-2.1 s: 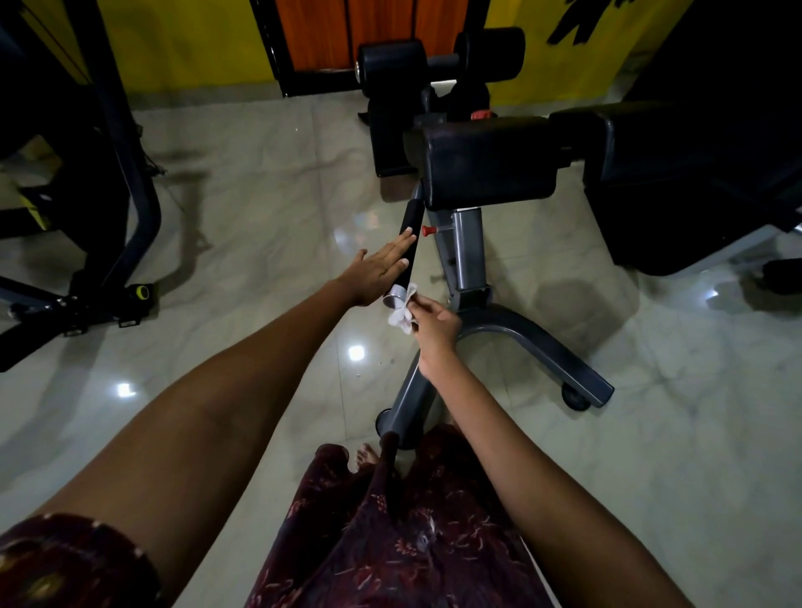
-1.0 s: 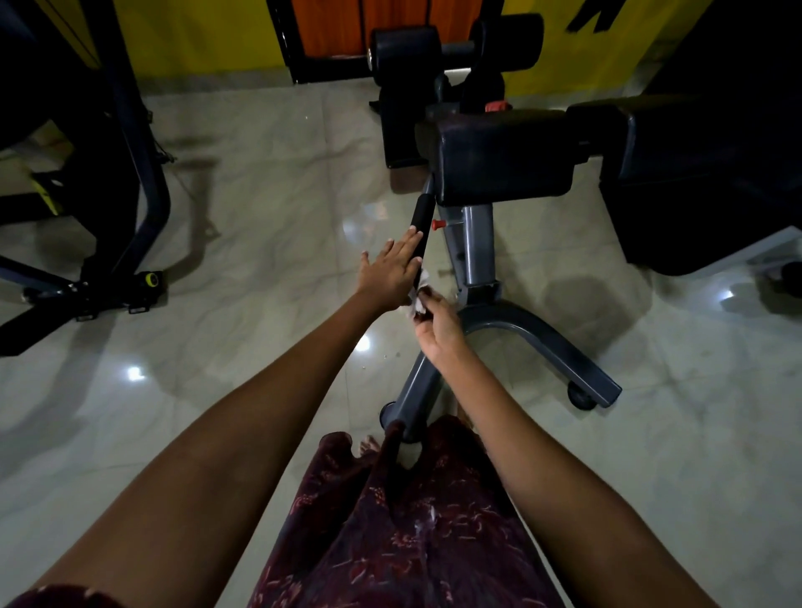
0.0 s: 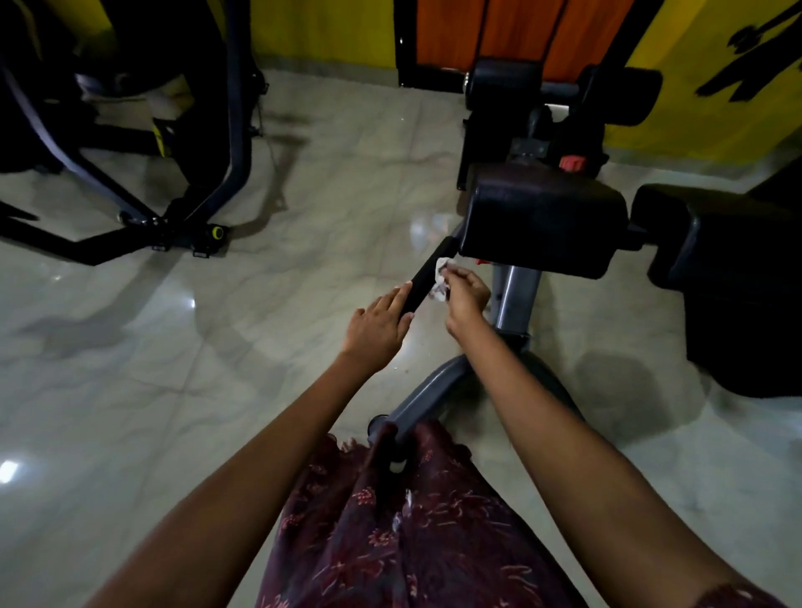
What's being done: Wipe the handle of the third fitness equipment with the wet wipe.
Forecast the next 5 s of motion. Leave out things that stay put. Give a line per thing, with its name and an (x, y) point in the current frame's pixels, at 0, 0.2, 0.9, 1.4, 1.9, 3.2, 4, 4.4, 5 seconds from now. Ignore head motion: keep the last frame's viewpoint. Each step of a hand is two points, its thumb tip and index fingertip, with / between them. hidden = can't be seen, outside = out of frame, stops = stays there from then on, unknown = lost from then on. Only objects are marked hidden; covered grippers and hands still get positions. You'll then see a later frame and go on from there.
white wet wipe: (442, 277) (434, 275) (425, 263) hidden hidden (452, 278) (444, 287) (442, 290) (435, 304)
left hand: (409, 309)/(403, 278) (410, 310)/(400, 278) (401, 343)/(394, 307) (414, 368)/(395, 311) (425, 361)/(396, 304) (440, 364)/(402, 298) (424, 339)/(398, 295) (419, 344)/(396, 295) (416, 347)/(396, 293)
right hand: (439, 278)/(441, 270) (440, 277)/(440, 270) (441, 262)/(428, 264) (437, 235)/(429, 236) (422, 242)/(413, 244) (450, 275)/(447, 267) (436, 294)/(440, 284) (429, 289)/(428, 283) (429, 301)/(424, 294)

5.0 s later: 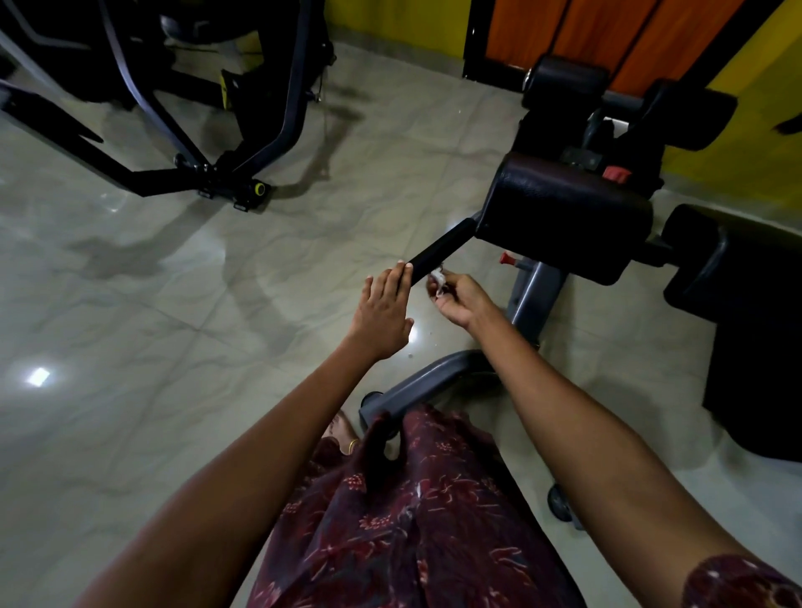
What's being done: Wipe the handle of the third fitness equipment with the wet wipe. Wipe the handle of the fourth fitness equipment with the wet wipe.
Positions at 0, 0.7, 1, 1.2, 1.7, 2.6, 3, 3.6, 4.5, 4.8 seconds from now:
white wet wipe: (440, 280) (387, 340) (270, 378) (194, 389) (49, 365) (138, 61) outside outside outside outside
left hand: (412, 315)/(403, 259) (368, 324)/(365, 308) (276, 369)/(270, 371) (190, 375)/(176, 384) (39, 380)/(10, 371) (130, 54)/(116, 42) outside outside outside outside
right hand: (435, 276)/(431, 267) (392, 328)/(382, 340) (264, 384)/(264, 375) (185, 384)/(195, 387) (48, 342)/(49, 353) (135, 43)/(138, 47) outside outside outside outside

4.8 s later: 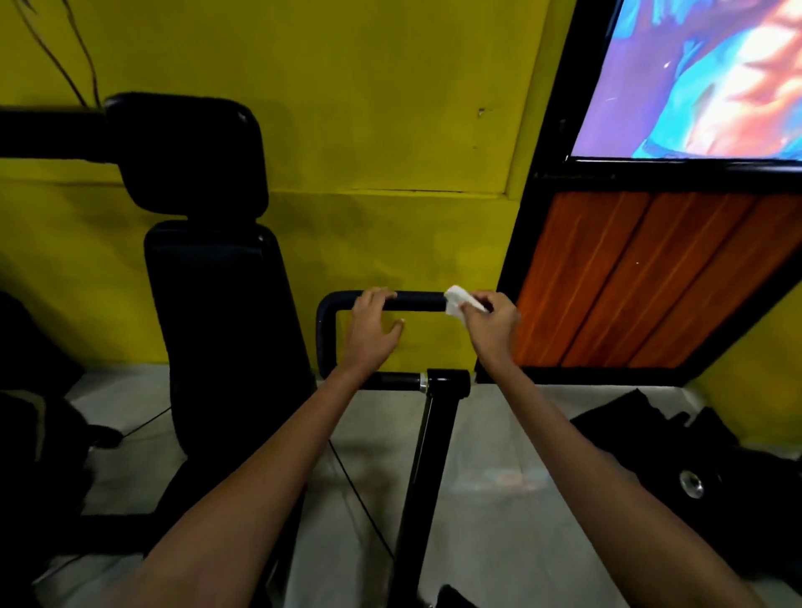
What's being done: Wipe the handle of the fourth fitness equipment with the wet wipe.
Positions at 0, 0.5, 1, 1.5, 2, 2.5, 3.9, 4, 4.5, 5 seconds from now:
white wet wipe: (460, 301) (442, 289) (421, 287) (429, 285) (404, 286) (382, 288) (463, 291) (452, 289) (475, 276) (466, 286)
left hand: (402, 318)/(391, 291) (387, 330)/(382, 291) (396, 337)/(382, 300) (391, 336)/(380, 295) (363, 326)/(353, 281) (356, 326)/(350, 280) (337, 317)/(340, 284) (337, 317)/(341, 285) (338, 318)/(342, 286) (350, 328)/(345, 291)
right hand: (467, 299)/(469, 294) (441, 293)/(443, 289) (425, 297)/(420, 288) (435, 291)/(431, 284) (414, 293)/(413, 283) (387, 295)/(385, 287) (468, 303)/(471, 290) (446, 300)/(446, 288) (481, 287)/(482, 277) (472, 290)/(473, 291)

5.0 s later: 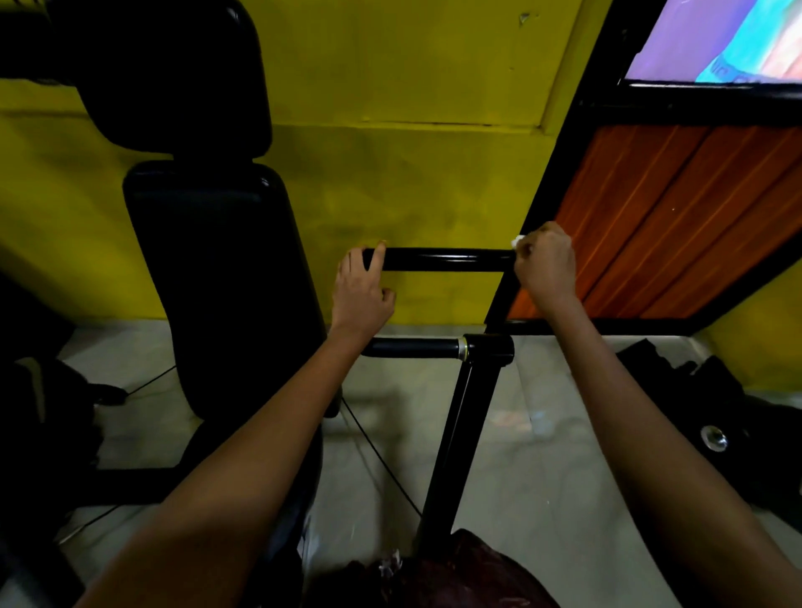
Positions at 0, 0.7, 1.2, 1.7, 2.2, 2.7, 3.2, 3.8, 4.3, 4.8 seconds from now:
white wet wipe: (519, 242) (528, 251) (538, 263) (534, 279) (520, 245) (526, 271) (521, 273) (499, 245) (428, 244) (389, 243)
left hand: (382, 292)/(374, 248) (387, 289)/(376, 247) (449, 289)/(440, 229) (452, 299)/(441, 240) (448, 296)/(441, 238) (449, 296)/(439, 239) (450, 297)/(440, 239) (448, 292)/(431, 232) (361, 289)/(342, 253) (361, 291)/(346, 268)
right hand: (527, 247)/(526, 248) (536, 259)/(531, 255) (543, 259)/(538, 251) (540, 266)/(534, 259) (535, 250)/(521, 251) (524, 278)/(521, 274) (532, 269)/(536, 273) (495, 254)/(488, 248) (430, 251)/(428, 240) (390, 254)/(394, 245)

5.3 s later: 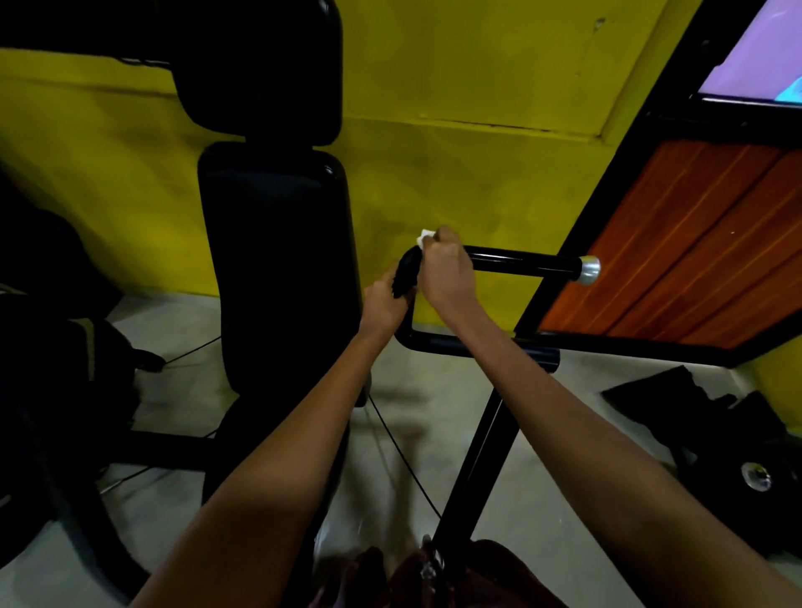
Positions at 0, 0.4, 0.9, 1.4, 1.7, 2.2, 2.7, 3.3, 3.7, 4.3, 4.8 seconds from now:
white wet wipe: (426, 237) (516, 248) (475, 258) (406, 262) (395, 297) (395, 302) (399, 333) (414, 327) (417, 320) (418, 301) (458, 283)
left hand: (413, 287)/(406, 266) (419, 274)/(410, 238) (403, 224)/(426, 242) (394, 196)/(426, 242) (434, 243)/(424, 254) (435, 250)/(423, 254) (430, 266)/(432, 242) (439, 275)/(429, 240) (434, 269)/(431, 236) (434, 266)/(432, 236) (418, 279)/(429, 235)
right hand: (431, 247)/(429, 239) (531, 259)/(530, 241) (464, 280)/(465, 252) (414, 281)/(407, 263) (406, 309)/(395, 295) (409, 318)/(396, 309) (414, 349)/(401, 339) (417, 327)/(409, 337) (419, 305)/(409, 326) (422, 287)/(414, 295) (458, 280)/(458, 274)

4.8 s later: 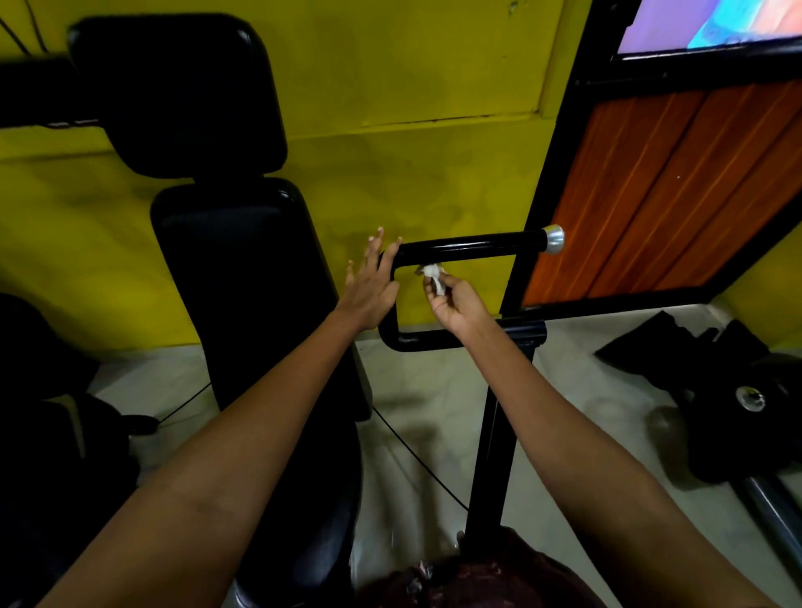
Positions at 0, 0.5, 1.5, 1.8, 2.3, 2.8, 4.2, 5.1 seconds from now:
white wet wipe: (434, 277) (472, 269) (514, 264) (481, 271) (470, 269) (469, 266) (505, 266) (473, 319)
left hand: (394, 282)/(396, 237) (387, 289)/(387, 236) (390, 297)/(387, 242) (390, 297)/(386, 242) (389, 295)/(387, 241) (398, 296)/(387, 238) stops
right hand: (433, 274)/(432, 268) (484, 267)/(485, 261) (506, 264)/(514, 253) (483, 274)/(494, 263) (475, 274)/(481, 261) (457, 273)/(468, 262) (496, 270)/(505, 259) (490, 346)/(474, 321)

